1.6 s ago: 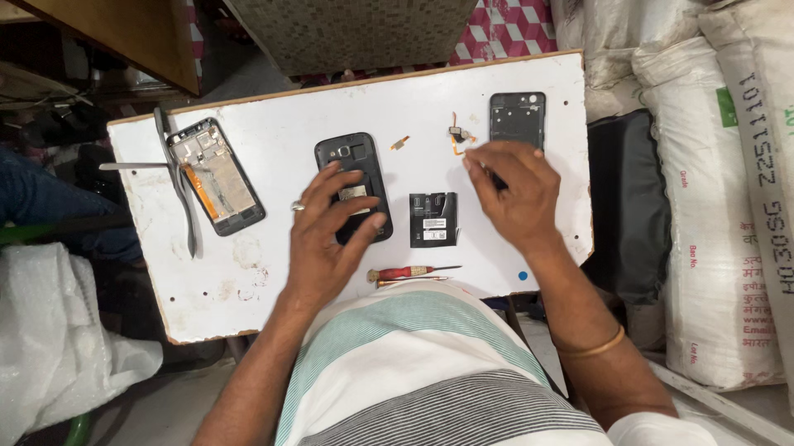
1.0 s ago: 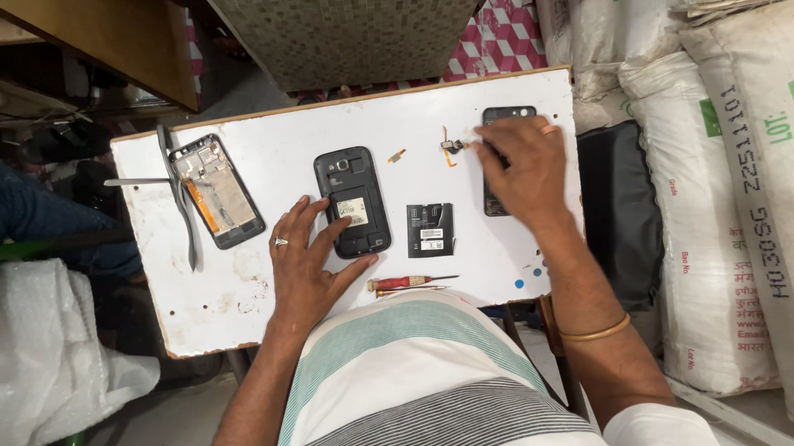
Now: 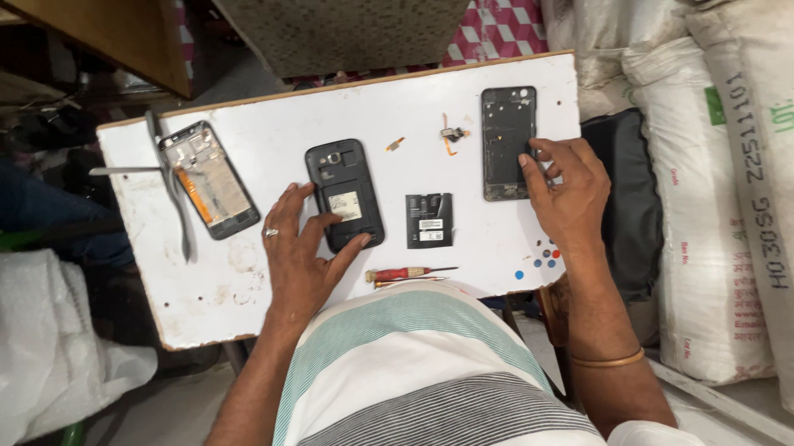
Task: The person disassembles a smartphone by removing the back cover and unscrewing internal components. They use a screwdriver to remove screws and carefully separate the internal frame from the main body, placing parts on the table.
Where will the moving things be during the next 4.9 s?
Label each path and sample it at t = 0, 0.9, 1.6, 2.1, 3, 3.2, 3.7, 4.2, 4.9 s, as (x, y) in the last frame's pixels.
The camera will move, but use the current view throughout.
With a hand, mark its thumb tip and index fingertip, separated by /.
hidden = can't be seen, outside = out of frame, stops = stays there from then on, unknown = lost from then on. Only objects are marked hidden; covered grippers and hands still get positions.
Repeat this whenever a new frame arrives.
black Samsung smartphone body: (345, 195) (304, 174) (306, 159) (310, 175) (349, 209) (335, 229) (347, 254) (348, 260) (311, 269)
black plastic phone midframe: (345, 195) hidden hidden hidden (349, 209) (335, 229) (347, 254) (348, 260) (311, 269)
left hand: (366, 242)/(338, 222) (312, 231)/(297, 212) (306, 211)/(291, 188) (321, 226)/(306, 189) (321, 228)/(304, 198) (291, 222)/(312, 209) (286, 215)/(319, 229) (285, 218)/(320, 231) (346, 251)/(281, 205)
right hand: (524, 160)/(533, 141) (407, 226)/(409, 213) (350, 224)/(346, 191) (354, 229)/(344, 215) (405, 230)/(404, 199) (394, 255)/(392, 214) (390, 266)/(387, 249) (392, 276)/(386, 256) (384, 307)/(382, 277)

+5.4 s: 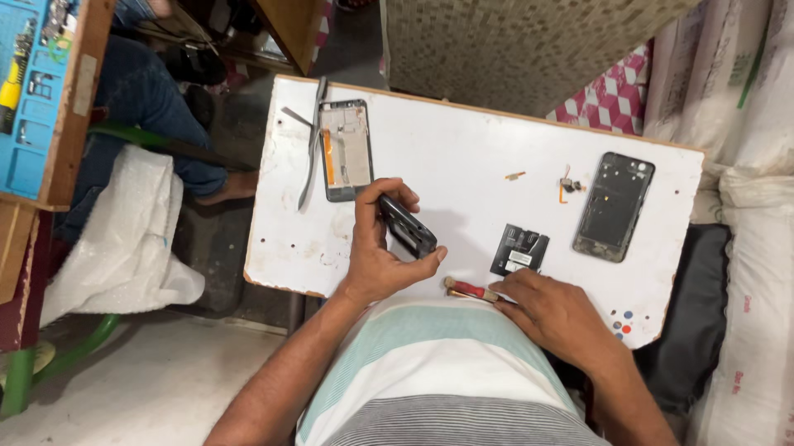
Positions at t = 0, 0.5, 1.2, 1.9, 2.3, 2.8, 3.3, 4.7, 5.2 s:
black Samsung smartphone body: (407, 225) (426, 235) (429, 230) (428, 237) (431, 242) (432, 244) (431, 243) (431, 248) (434, 252)
black plastic phone midframe: (407, 225) (426, 235) (429, 230) (428, 237) (431, 242) (432, 244) (431, 243) (431, 248) (434, 252)
red-handled screwdriver: (479, 292) (475, 285) (523, 250) (493, 258) (496, 251) (503, 191) (491, 230) (486, 179) (495, 270)
left hand: (439, 251)/(399, 178) (450, 256)/(424, 197) (458, 245)/(426, 183) (450, 229)/(430, 196) (453, 234)/(432, 206) (456, 240)/(433, 209) (455, 238)/(434, 209) (455, 237)/(433, 210) (456, 248)/(437, 223)
right hand: (499, 307)/(497, 287) (490, 294)/(490, 284) (534, 279)/(535, 238) (460, 238)/(479, 229) (458, 229)/(478, 223) (465, 209)/(479, 201) (456, 220)/(467, 216) (455, 198)/(468, 193) (453, 240)/(472, 241)

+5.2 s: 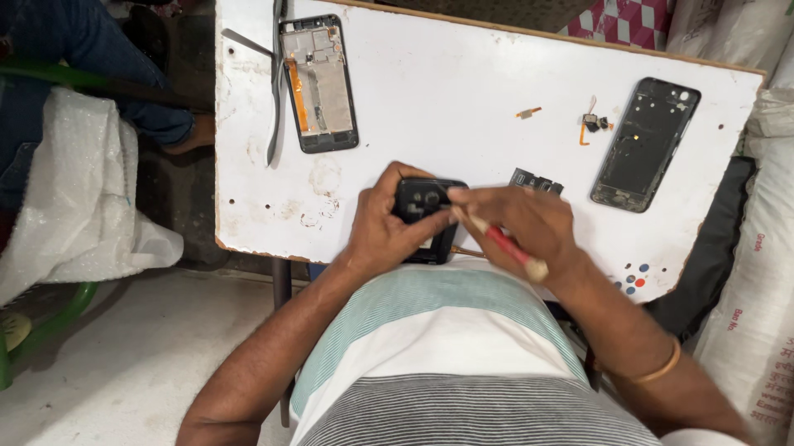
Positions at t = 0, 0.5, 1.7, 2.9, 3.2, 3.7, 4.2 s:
black Samsung smartphone body: (428, 219) (451, 243) (436, 192) (438, 209) (437, 202) (441, 191) (438, 204)
red-handled screwdriver: (495, 234) (567, 262) hidden hidden hidden hidden hidden
left hand: (453, 214)/(431, 186) (462, 271)/(486, 191) (478, 244)/(423, 129) (468, 247)/(438, 168) (470, 239)/(434, 159) (474, 220)/(440, 155) (457, 210)/(443, 170)
right hand: (450, 207)/(473, 208) (513, 254)/(534, 241) (484, 203)/(473, 185) (470, 238)/(464, 212) (471, 227)/(461, 201) (470, 213)/(483, 194) (473, 192)/(483, 181)

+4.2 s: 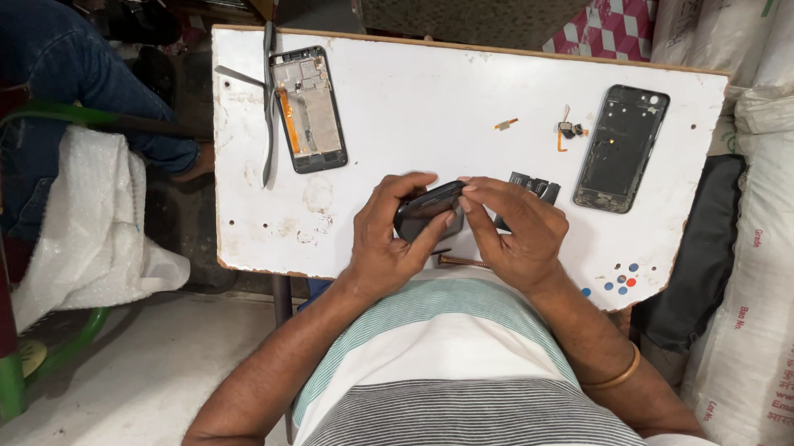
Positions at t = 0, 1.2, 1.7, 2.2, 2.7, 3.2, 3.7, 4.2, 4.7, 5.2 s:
black Samsung smartphone body: (429, 212) (438, 226) (441, 277) (439, 272) (442, 259) (436, 267) (451, 242) (507, 229) (465, 213) (377, 143)
black plastic phone midframe: hidden hidden (441, 278) (438, 273) (442, 255) (437, 244) (412, 143) (408, 142) (404, 126) (435, 154)
left hand: (448, 218)/(433, 179) (430, 207)/(438, 203) (463, 318)/(456, 288) (459, 290)/(456, 287) (445, 260)/(453, 264) (438, 231)/(448, 237) (368, 115)/(394, 124) (384, 136)/(359, 90) (424, 172)/(429, 138) (346, 186)/(330, 142)
right hand: (463, 200)/(471, 189) (465, 216)/(467, 191) (469, 285)/(461, 257) (468, 282)/(464, 258) (454, 279)/(454, 266) (455, 294)/(464, 287) (481, 289)/(500, 292) (538, 271)/(557, 280) (515, 238)/(533, 237) (457, 210)/(463, 180)

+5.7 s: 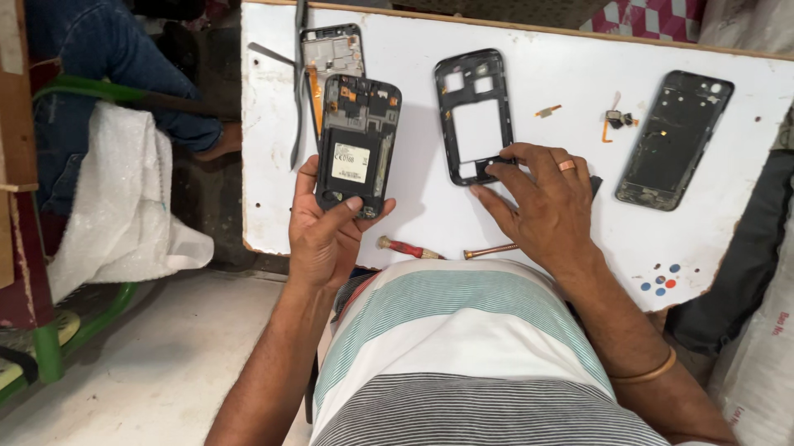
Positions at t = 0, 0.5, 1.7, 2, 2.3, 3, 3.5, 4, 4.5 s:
black Samsung smartphone body: (357, 146) (375, 148) (389, 136) (385, 133) (388, 134) (388, 139) (390, 145) (387, 147) (382, 160)
black plastic phone midframe: (475, 116) (484, 111) (484, 111) (484, 111) (484, 111) (484, 111) (466, 126) (439, 129) (439, 129)
left hand: (359, 199)/(329, 150) (373, 191)/(363, 151) (339, 154)/(374, 133) (335, 150)/(374, 129) (336, 152)/(374, 130) (345, 156)/(373, 138) (344, 157)/(374, 134) (335, 150)/(375, 139) (352, 186)/(379, 144)
right hand: (477, 192)/(495, 170) (516, 187)/(528, 172) (487, 179)/(485, 176) (485, 183)/(486, 181) (486, 185)/(487, 181) (487, 188)/(491, 184) (482, 194)/(492, 188) (480, 195)/(491, 189) (501, 260)/(522, 241)

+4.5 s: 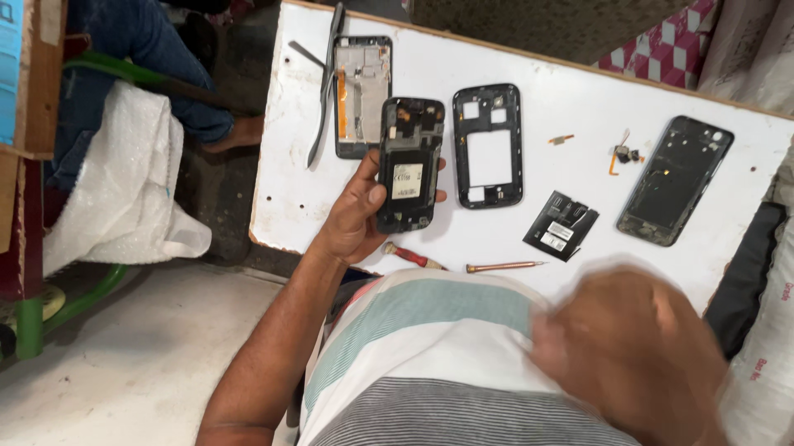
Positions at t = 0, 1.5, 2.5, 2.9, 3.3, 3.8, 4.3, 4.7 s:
black Samsung smartphone body: (409, 165) (456, 201) (462, 141) (457, 140) stops
left hand: (380, 187)/(406, 149) (385, 170)/(417, 217) (428, 192)/(441, 167) (439, 195)/(439, 166) (437, 192)/(439, 162) (438, 194)/(436, 166) (436, 191)/(434, 172) (415, 173)/(437, 167)
right hand: (528, 269)/(552, 251) (485, 155)/(489, 149) (490, 180)/(500, 128) (488, 178)/(496, 128) (489, 178)/(494, 135) stops

